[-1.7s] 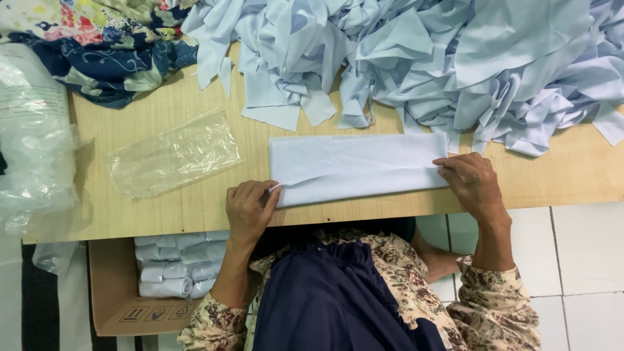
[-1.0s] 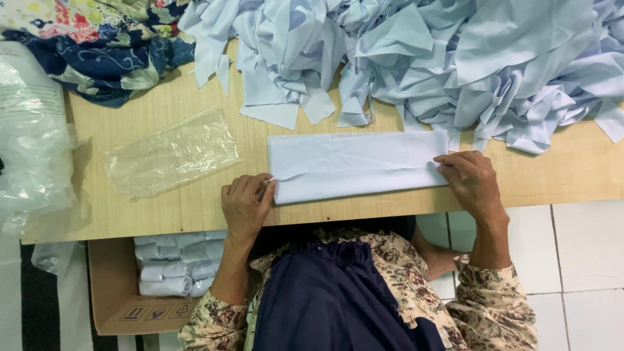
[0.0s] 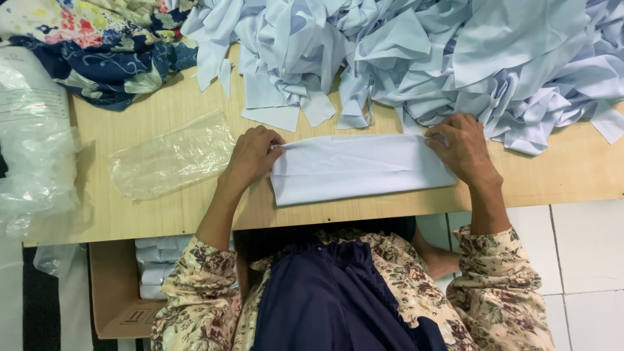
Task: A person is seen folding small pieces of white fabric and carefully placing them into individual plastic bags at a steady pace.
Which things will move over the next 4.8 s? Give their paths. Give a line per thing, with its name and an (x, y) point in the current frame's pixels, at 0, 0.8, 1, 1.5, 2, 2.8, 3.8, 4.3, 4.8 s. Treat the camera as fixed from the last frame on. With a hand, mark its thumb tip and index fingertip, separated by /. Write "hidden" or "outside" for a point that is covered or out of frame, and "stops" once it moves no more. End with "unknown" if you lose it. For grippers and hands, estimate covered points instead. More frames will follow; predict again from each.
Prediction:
left hand: (280, 151)/(280, 145) (279, 170)/(287, 165) (278, 176)/(284, 173) (273, 157)/(282, 153) (273, 151)/(283, 145) (275, 152)/(284, 144) (285, 169)/(274, 159) (282, 168)/(271, 165) (279, 151)/(273, 148)
right hand: (430, 141)/(429, 135) (441, 159)/(434, 155) (442, 162)/(434, 157) (443, 170)/(434, 167) (444, 170)/(435, 164) (447, 169)/(438, 164) (448, 167)/(439, 164) (449, 168)/(441, 164) (453, 168)/(446, 163)

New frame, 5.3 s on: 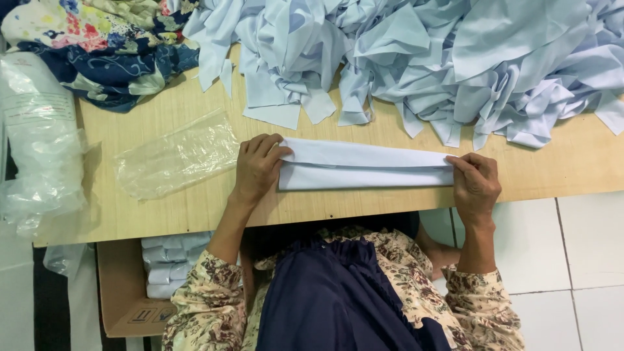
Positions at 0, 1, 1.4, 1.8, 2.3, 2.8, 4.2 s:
left hand: (284, 154)/(290, 151) (294, 158)/(291, 152) (379, 154)/(386, 144) (407, 170)/(410, 153) stops
right hand: (457, 162)/(449, 158) (439, 148)/(441, 146) (441, 147)/(441, 144) (450, 148)/(452, 139) (438, 143)/(456, 151) (431, 144)/(442, 148) (442, 155)/(454, 151)

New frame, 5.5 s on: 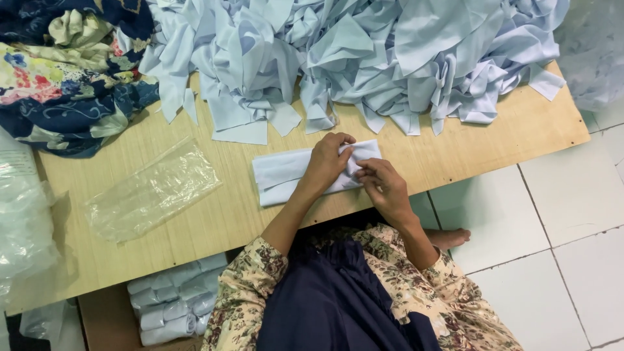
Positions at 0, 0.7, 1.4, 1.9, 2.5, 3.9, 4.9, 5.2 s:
left hand: (351, 149)/(353, 143) (346, 156)/(350, 147) (345, 159)/(349, 154) (351, 148)/(346, 148) (341, 152)/(344, 136) (333, 147)/(326, 130) (330, 153)/(334, 146) (324, 152)/(328, 143)
right hand: (364, 176)/(359, 162) (357, 180)/(357, 177) (359, 175)/(379, 156) (352, 176)/(347, 165) (353, 171)/(366, 160) (352, 164)/(340, 147) (342, 167)/(356, 152) (335, 162)/(348, 149)

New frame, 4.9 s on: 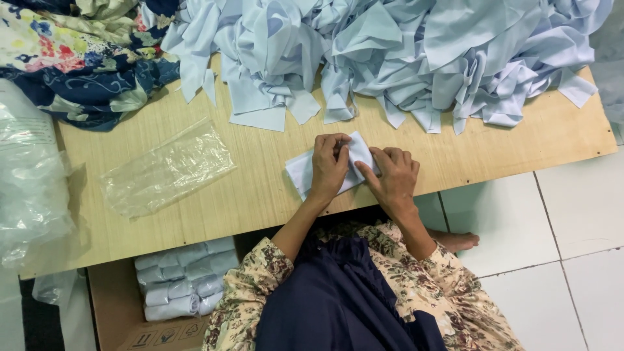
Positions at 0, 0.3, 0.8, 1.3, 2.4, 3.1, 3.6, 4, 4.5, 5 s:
white rectangular fabric piece: (332, 167) (330, 165) (341, 170) (341, 173) (334, 179) (338, 176) (342, 176) (340, 177) (336, 181) (331, 185)
left hand: (344, 148)/(349, 142) (339, 148)/(344, 138) (325, 171)/(324, 148) (332, 180)/(335, 173) (324, 157)/(326, 143) (326, 161)/(333, 162) (333, 173)/(332, 166) (334, 178)/(332, 169) (336, 187)/(330, 182) (334, 192)/(331, 191)
right hand: (356, 163)/(371, 150) (349, 158)/(363, 146) (350, 150)/(354, 133) (341, 147)/(336, 138) (355, 173)/(333, 163) (339, 187)/(332, 186) (352, 185)/(344, 186) (347, 162)/(350, 144) (338, 167)/(337, 155) (340, 173)/(329, 176)

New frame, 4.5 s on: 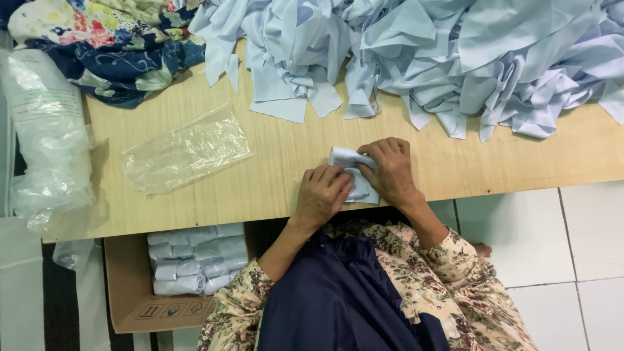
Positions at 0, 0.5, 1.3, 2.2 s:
white rectangular fabric piece: (354, 176) (349, 180) (350, 183) (350, 189)
left hand: (354, 183)/(349, 177) (352, 188)/(349, 187) (338, 180)/(332, 161) (341, 197)/(336, 191)
right hand: (358, 163)/(358, 150) (359, 169)/(348, 171) (363, 186)/(355, 175) (361, 189)/(352, 190)

